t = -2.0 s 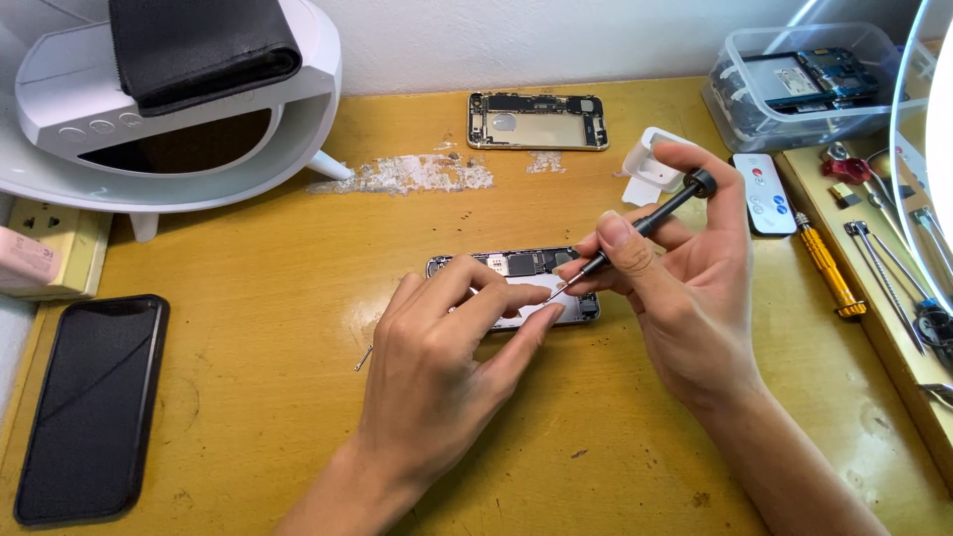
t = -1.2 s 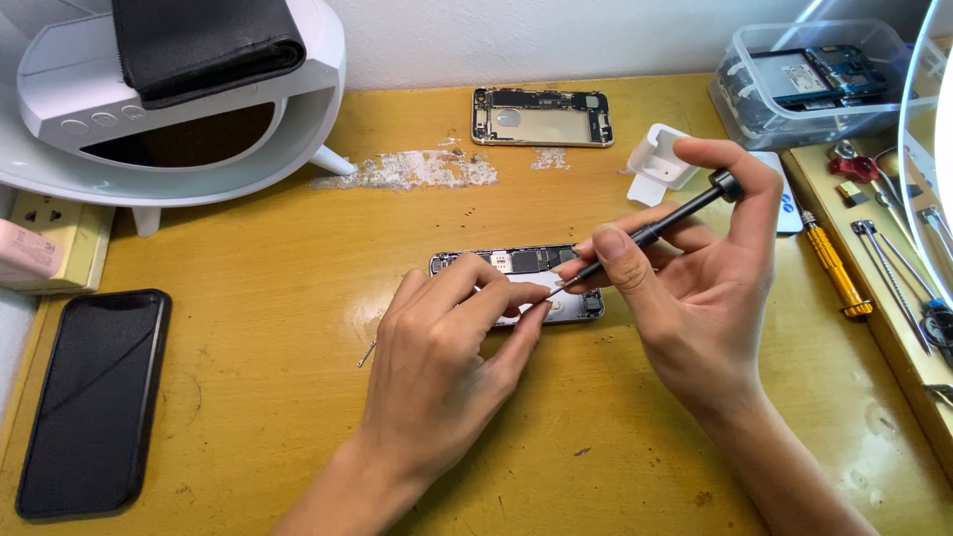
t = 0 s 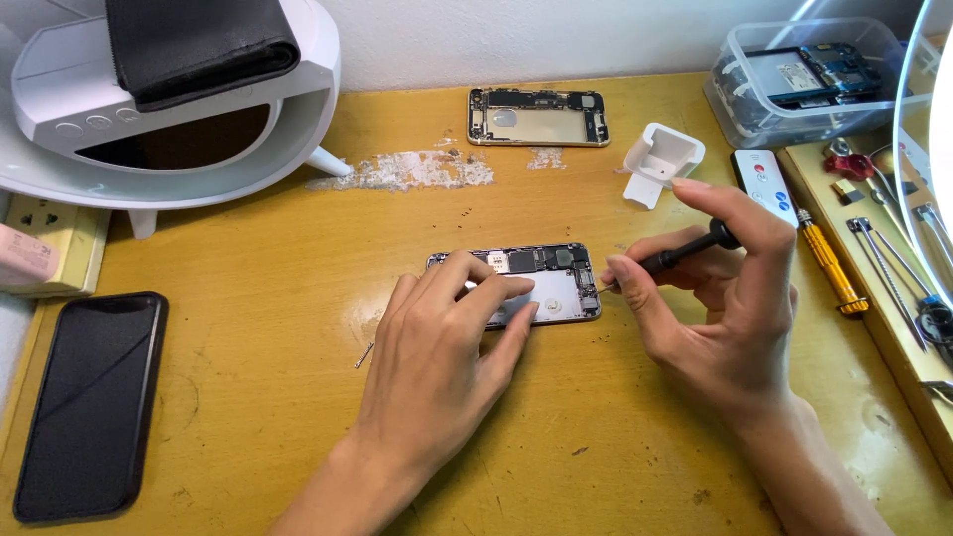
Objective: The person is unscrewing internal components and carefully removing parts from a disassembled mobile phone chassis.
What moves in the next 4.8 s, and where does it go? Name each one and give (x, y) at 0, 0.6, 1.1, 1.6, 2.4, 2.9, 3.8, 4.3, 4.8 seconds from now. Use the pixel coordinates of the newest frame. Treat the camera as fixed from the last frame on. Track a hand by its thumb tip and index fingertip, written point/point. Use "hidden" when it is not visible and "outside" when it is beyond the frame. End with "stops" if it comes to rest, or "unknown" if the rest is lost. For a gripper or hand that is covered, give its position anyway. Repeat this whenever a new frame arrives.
left hand: (529, 311)/(523, 293) (526, 315)/(521, 297) (525, 315)/(523, 300) (527, 316)/(524, 299) (527, 316)/(524, 299) (548, 326)/(541, 308) (559, 331)/(542, 313) (543, 325)/(530, 311) (543, 326)/(529, 315)
right hand: (610, 266)/(687, 199) (611, 268)/(679, 200) (607, 267)/(669, 208) (603, 269)/(664, 208) (600, 270)/(659, 211) (599, 266)/(699, 199) (597, 267)/(696, 200) (611, 260)/(679, 204) (606, 262)/(674, 203)

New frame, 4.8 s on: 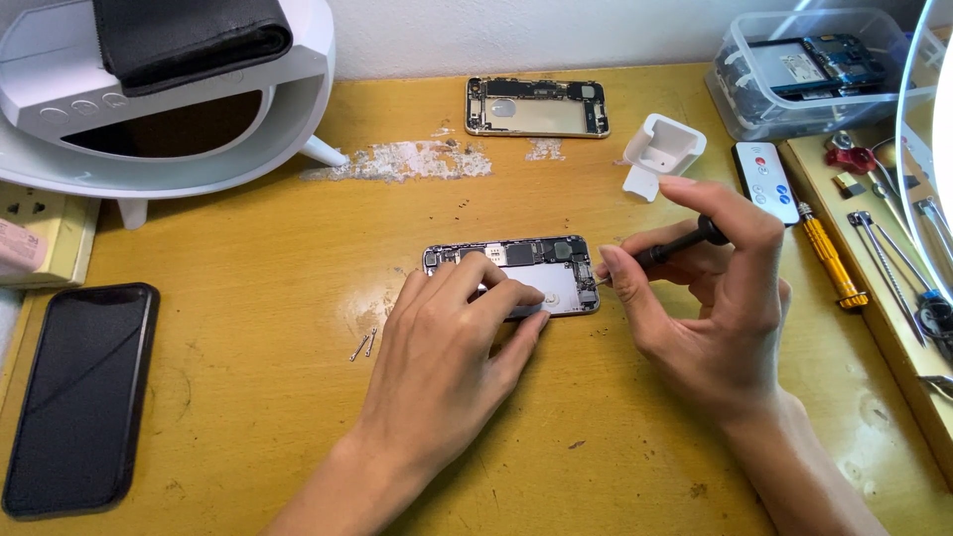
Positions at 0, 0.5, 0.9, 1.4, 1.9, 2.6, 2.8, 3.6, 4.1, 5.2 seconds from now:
black precision screwdriver: (661, 252) (648, 255) (642, 255) (678, 222) (645, 191) (653, 230) (649, 234) (659, 240) (647, 246) (634, 245)
left hand: (541, 318)/(528, 307) (544, 318)/(530, 307) (542, 319)/(529, 307) (541, 318)/(539, 308) (541, 318)/(539, 307) (537, 305)/(534, 293) (538, 304)/(533, 298) (538, 310)/(521, 293) (534, 311)/(519, 299) (780, 439)/(742, 385)
right hand: (606, 254)/(676, 194) (595, 260)/(652, 202) (591, 262)/(636, 202) (622, 217)/(708, 161) (595, 191)/(668, 142) (603, 221)/(690, 160) (597, 226)/(684, 164) (605, 240)/(686, 159) (600, 248)/(658, 182) (585, 258)/(614, 182)

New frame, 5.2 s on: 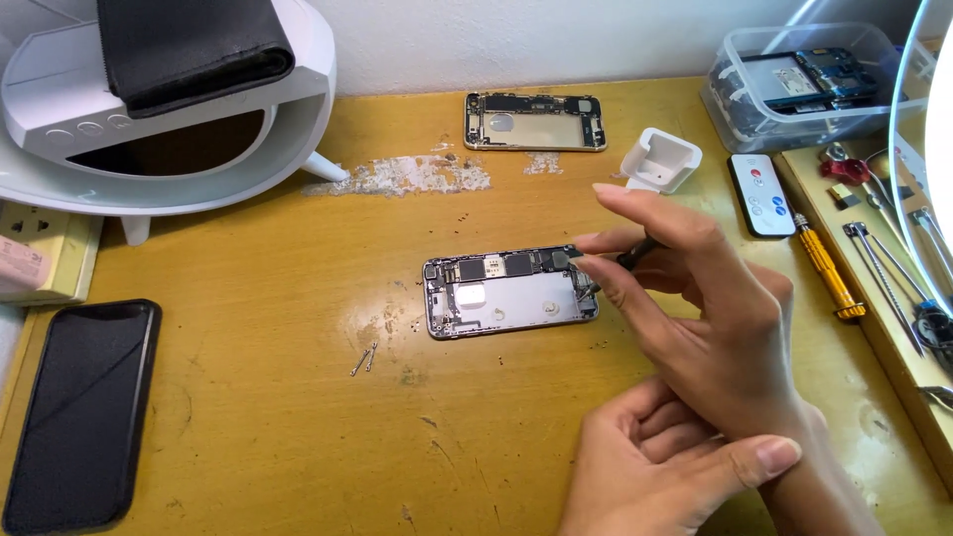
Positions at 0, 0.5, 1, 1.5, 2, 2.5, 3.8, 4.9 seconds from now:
black precision screwdriver: (631, 258) (630, 253) (629, 263) (623, 260) (690, 200) (648, 207) (650, 256) (662, 271)
left hand: (780, 450)/(741, 395) (777, 439)/(752, 389) (672, 442)/(640, 445) (518, 333)/(534, 290) (535, 324)/(533, 294) (536, 325)/(535, 286) (538, 314)/(530, 306) (543, 324)/(529, 291)
right hand: (583, 270)/(610, 196) (587, 263)/(610, 195) (568, 287)/(616, 195) (583, 288)/(609, 195) (632, 199)/(722, 138) (594, 214)/(668, 174) (587, 257)/(676, 193) (613, 267)/(678, 211)

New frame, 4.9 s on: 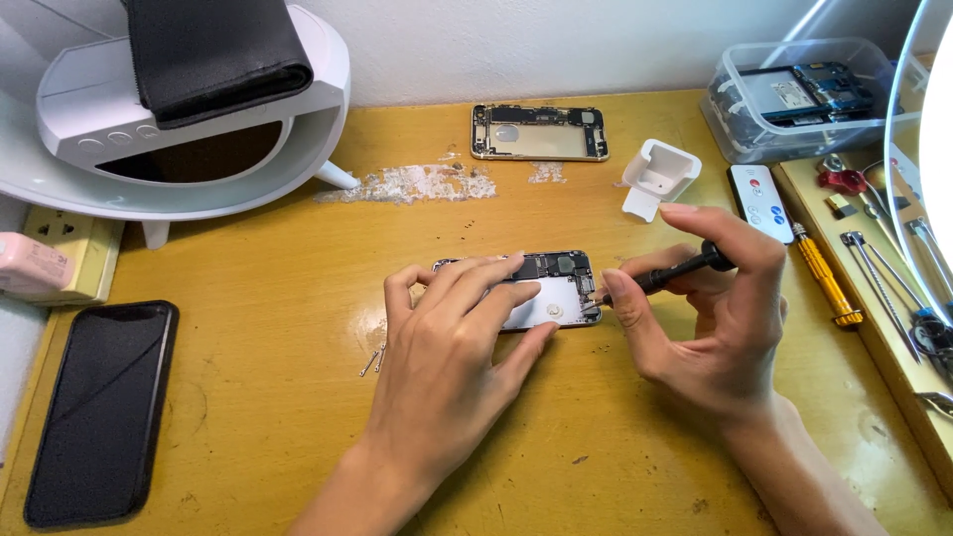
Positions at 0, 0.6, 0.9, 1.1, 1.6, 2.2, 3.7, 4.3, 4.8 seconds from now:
black precision screwdriver: (661, 277) (656, 280) (644, 290) (646, 277) (638, 284) (733, 176) (616, 235) (626, 221) (702, 222)
open silver phone chassis with logic board: (517, 292) (517, 292) (517, 292) (517, 292) (517, 292) (513, 292) (523, 275) stops
white plastic phone stand: (660, 177) (660, 177) (660, 177) (660, 177) (660, 177) (660, 177) (524, 247) (527, 239) (527, 239)
left hand: (547, 327)/(534, 296) (536, 316)/(526, 301) (530, 313)/(525, 301) (530, 316)/(523, 307) (531, 317)/(524, 303) (486, 319)/(445, 261) (484, 280)/(455, 275) (421, 304)/(398, 304) (378, 372)/(365, 373)
right hand: (615, 273)/(677, 220) (614, 273)/(668, 224) (596, 285)/(648, 233) (598, 286)/(634, 234) (593, 285)/(636, 228) (656, 218)/(695, 162) (591, 282)/(555, 242) (576, 268)/(556, 221) (628, 259)/(617, 203)

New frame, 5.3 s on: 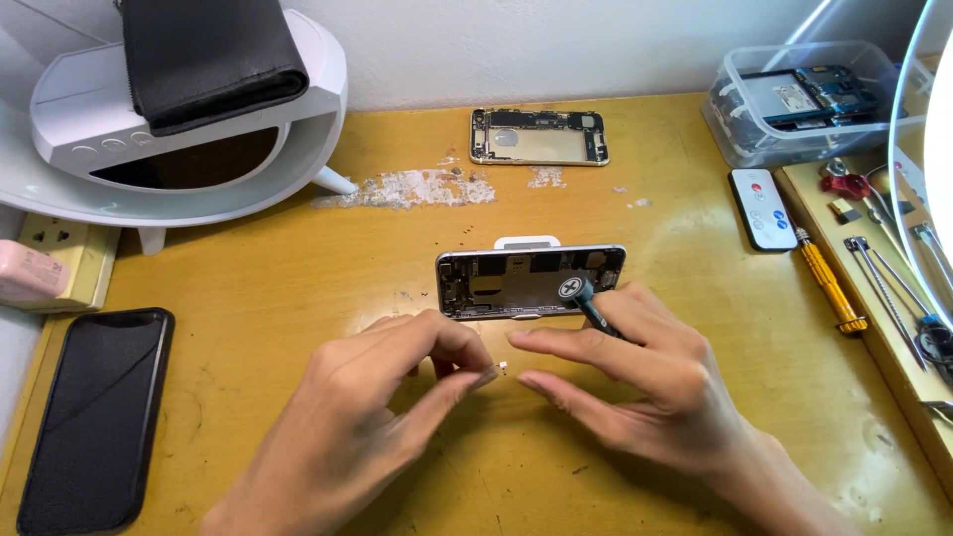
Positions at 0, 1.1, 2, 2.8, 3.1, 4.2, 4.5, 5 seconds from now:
black precision screwdriver: (596, 316) (638, 286) (628, 294) (623, 314) (612, 331) (601, 296) (603, 295) (593, 301)
thin metal brackets: (496, 369) (536, 317) (535, 322) (530, 331) (528, 336) (530, 310) stops
left hand: (480, 376)/(471, 375) (518, 343)/(517, 331) (522, 347)/(517, 338) (520, 345)/(530, 303) (522, 349)/(533, 309) (503, 333)/(509, 314) stops
right hand: (527, 372)/(522, 331) (587, 309)/(590, 301) (582, 317)/(574, 309) (556, 333)/(549, 312) (556, 341)/(539, 325) (557, 309)/(555, 305) (556, 310)/(554, 305) (549, 317)/(553, 317)

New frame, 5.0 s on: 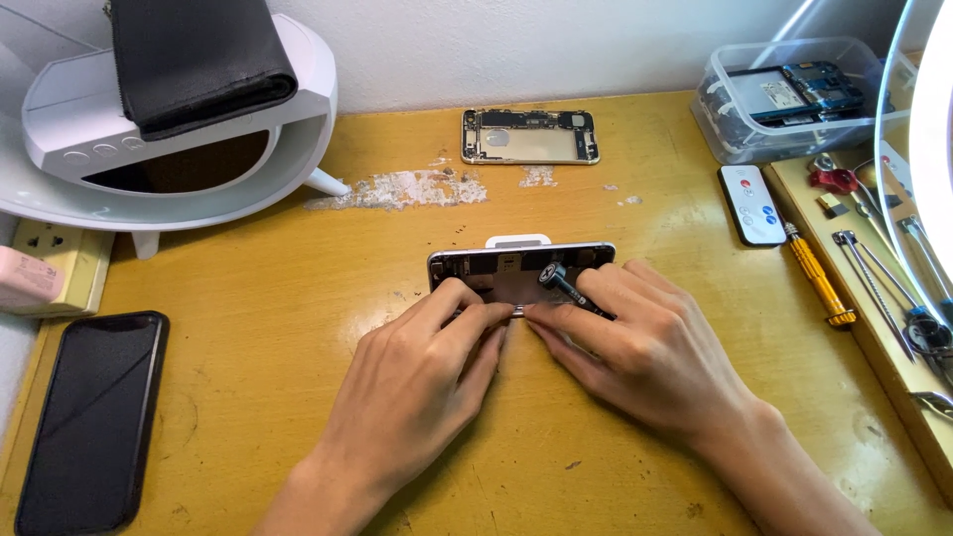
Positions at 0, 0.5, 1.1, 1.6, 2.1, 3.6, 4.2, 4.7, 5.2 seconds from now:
black precision screwdriver: (581, 299) (691, 262) (664, 289) (653, 291) (639, 299) (662, 294) (670, 300) stops
left hand: (499, 334)/(503, 313) (507, 340)/(509, 317) (515, 344)/(516, 314) (516, 340)/(514, 316) (515, 337)/(516, 312) (580, 368)/(546, 369) (597, 350)/(567, 370) stops
right hand: (538, 316)/(542, 316) (669, 266)/(689, 184) (622, 293)/(698, 212) (615, 297)/(676, 220) (605, 307)/(660, 227) (627, 289)/(690, 224) (639, 296)/(715, 225) stops

